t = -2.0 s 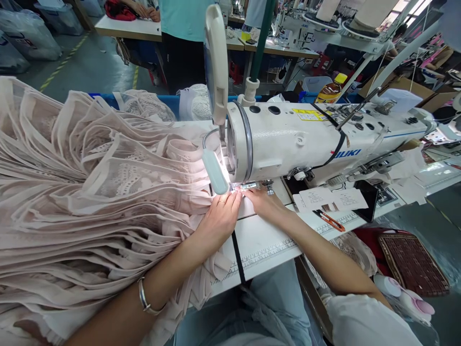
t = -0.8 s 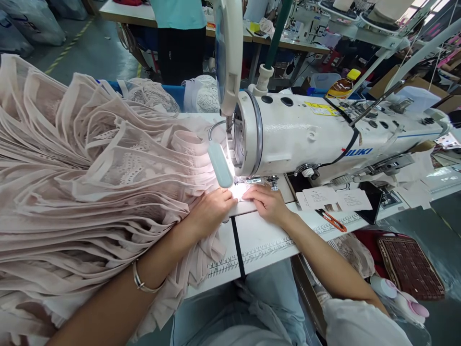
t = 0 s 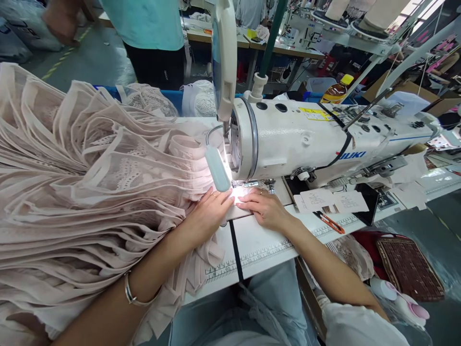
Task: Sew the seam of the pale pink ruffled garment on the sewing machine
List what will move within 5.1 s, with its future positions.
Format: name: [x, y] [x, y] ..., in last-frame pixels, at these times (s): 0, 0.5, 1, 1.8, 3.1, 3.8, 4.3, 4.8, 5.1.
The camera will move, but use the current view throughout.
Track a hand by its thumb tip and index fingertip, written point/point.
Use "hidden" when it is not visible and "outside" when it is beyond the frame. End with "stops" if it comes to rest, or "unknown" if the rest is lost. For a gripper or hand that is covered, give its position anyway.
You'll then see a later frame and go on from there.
pale pink lace garment: [155, 187] [158, 179] [157, 178] [155, 181] [155, 180] [155, 180] [162, 176] [157, 192] [160, 185]
left hand: [223, 205]/[234, 201] [226, 202]/[235, 195] [230, 201]/[233, 190] [228, 193]/[231, 191] [230, 193]/[229, 192] [227, 192]/[227, 190] [219, 197]/[225, 199] [213, 227]/[223, 220] [218, 215]/[223, 207]
right hand: [251, 204]/[236, 206] [252, 201]/[236, 200] [252, 200]/[234, 192] [251, 196]/[240, 194] [245, 197]/[236, 190] [244, 197]/[238, 191] [241, 195]/[236, 193] [239, 213]/[236, 215] [297, 210]/[290, 202]

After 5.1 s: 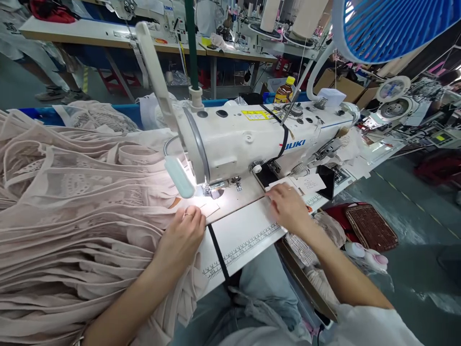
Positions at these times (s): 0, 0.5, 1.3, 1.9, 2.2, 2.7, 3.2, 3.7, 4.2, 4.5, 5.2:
pale pink lace garment: [122, 207] [120, 205] [131, 204] stops
small pale pink fabric tab: [281, 187] [281, 183] [220, 204] [216, 207] [214, 209] [216, 207] [219, 206] stops
left hand: [194, 223]/[200, 214] [193, 216]/[207, 204] [195, 216]/[205, 203] [203, 222]/[212, 206] [195, 218]/[208, 202] [204, 223]/[217, 207] [207, 218]/[217, 207] [210, 216]/[217, 209] [210, 215]/[217, 202] [210, 213]/[216, 202] [209, 210]/[215, 199]
right hand: [268, 200]/[262, 195] [282, 185]/[280, 184] [231, 202]/[223, 206] [225, 201]/[222, 204] [217, 198]/[218, 202] [219, 197]/[221, 203] [218, 200]/[216, 203] [222, 200]/[212, 201] [229, 199]/[210, 196] stops

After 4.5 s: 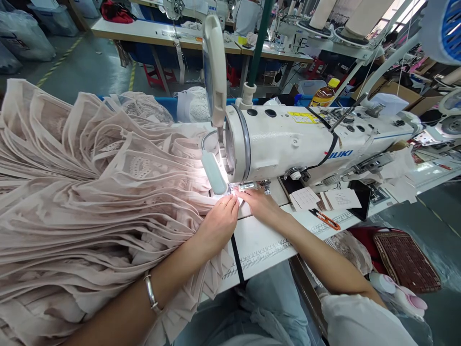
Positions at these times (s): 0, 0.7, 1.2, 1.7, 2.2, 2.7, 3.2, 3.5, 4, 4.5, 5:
pale pink lace garment: [166, 191] [164, 192] [163, 191] [163, 191] [164, 188] [166, 188] [165, 187] [166, 187] [165, 189] [164, 185] [163, 181]
left hand: [231, 211]/[238, 201] [231, 209]/[237, 198] [231, 209]/[237, 197] [230, 209]/[237, 199] [221, 203]/[228, 201] [223, 202]/[231, 196] [229, 206]/[233, 209] [227, 208]/[230, 211] [222, 210]/[231, 208] [216, 209]/[231, 204] [225, 201]/[231, 198]
right hand: [251, 200]/[230, 194] [250, 198]/[231, 192] [251, 198]/[231, 193] [248, 198]/[233, 194] [248, 203]/[231, 200] [251, 196]/[236, 198] [252, 197]/[239, 202] [251, 199]/[239, 206] [247, 203]/[236, 212] [247, 203]/[235, 207] [248, 203]/[231, 200]

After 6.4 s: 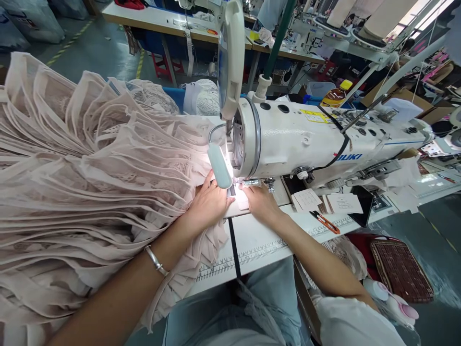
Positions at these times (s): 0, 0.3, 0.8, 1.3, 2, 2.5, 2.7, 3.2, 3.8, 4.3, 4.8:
pale pink lace garment: [171, 164] [171, 164] [172, 164] [170, 163] [166, 163] [161, 157] [161, 157] hidden hidden hidden hidden
pale pink lace garment: hidden hidden hidden hidden hidden [167, 201] [169, 205] [170, 190] [167, 192] [171, 186] [174, 190]
left hand: [232, 195]/[232, 188] [232, 195]/[232, 185] [231, 196]/[229, 186] [230, 196]/[229, 185] [214, 178]/[214, 179] [208, 252]/[215, 250] [210, 289]/[214, 300] [216, 295]/[203, 301] [208, 213]/[217, 217] [213, 212]/[215, 221] [221, 218]/[221, 225]
right hand: [250, 195]/[238, 193] [253, 198]/[235, 189] [243, 196]/[236, 187] [240, 196]/[236, 189] [250, 194]/[240, 191] [217, 211]/[210, 199] [209, 231]/[209, 218] [240, 214]/[243, 206] [248, 223]/[245, 218] [239, 224]/[236, 223] [237, 224]/[234, 224]

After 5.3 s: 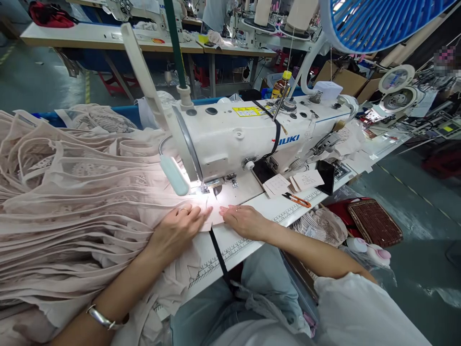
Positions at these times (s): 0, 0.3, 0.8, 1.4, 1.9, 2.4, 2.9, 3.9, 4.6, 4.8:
pale pink lace garment: [137, 209] [136, 207] [137, 205] [134, 203] [131, 202] [127, 204] [134, 205] stops
small pale pink fabric tab: [277, 185] [277, 185] [274, 184] [261, 174] [220, 201] [215, 205] [217, 205] [215, 205] [220, 205] [220, 204]
left hand: [194, 217]/[210, 208] [199, 228]/[212, 213] [202, 218]/[210, 210] [202, 220]/[215, 207] [197, 219]/[209, 204] [198, 219]/[210, 204] [206, 221]/[220, 208] [206, 216]/[212, 213] [210, 211]/[216, 201] [209, 211]/[216, 201]
right hand: [224, 219]/[221, 219] [231, 221]/[225, 218] [275, 190]/[276, 186] [269, 180]/[264, 181] [224, 194]/[223, 190] [221, 198]/[221, 198] [217, 195]/[219, 200] [220, 202]/[211, 201] [231, 198]/[209, 194] [233, 198]/[208, 194]

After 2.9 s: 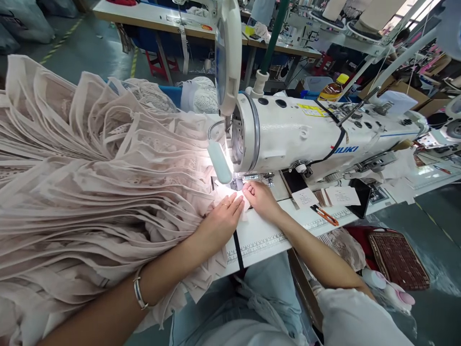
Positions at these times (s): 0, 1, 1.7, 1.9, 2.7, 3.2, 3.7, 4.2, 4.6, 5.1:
left hand: [230, 213]/[244, 203] [231, 207]/[236, 206] [236, 204]/[242, 195] [235, 204]/[242, 196] [234, 200]/[240, 193] [233, 199]/[239, 191] [223, 195]/[227, 198] [223, 195]/[226, 197] [229, 198]/[234, 199] [231, 198]/[230, 203]
right hand: [244, 189]/[244, 194] [246, 197]/[236, 194] [255, 195]/[234, 187] [257, 196]/[234, 186] [250, 192]/[233, 184] [249, 193]/[235, 186] [250, 193]/[237, 191] [252, 194]/[237, 192] [254, 192]/[241, 194] [253, 194]/[241, 198]

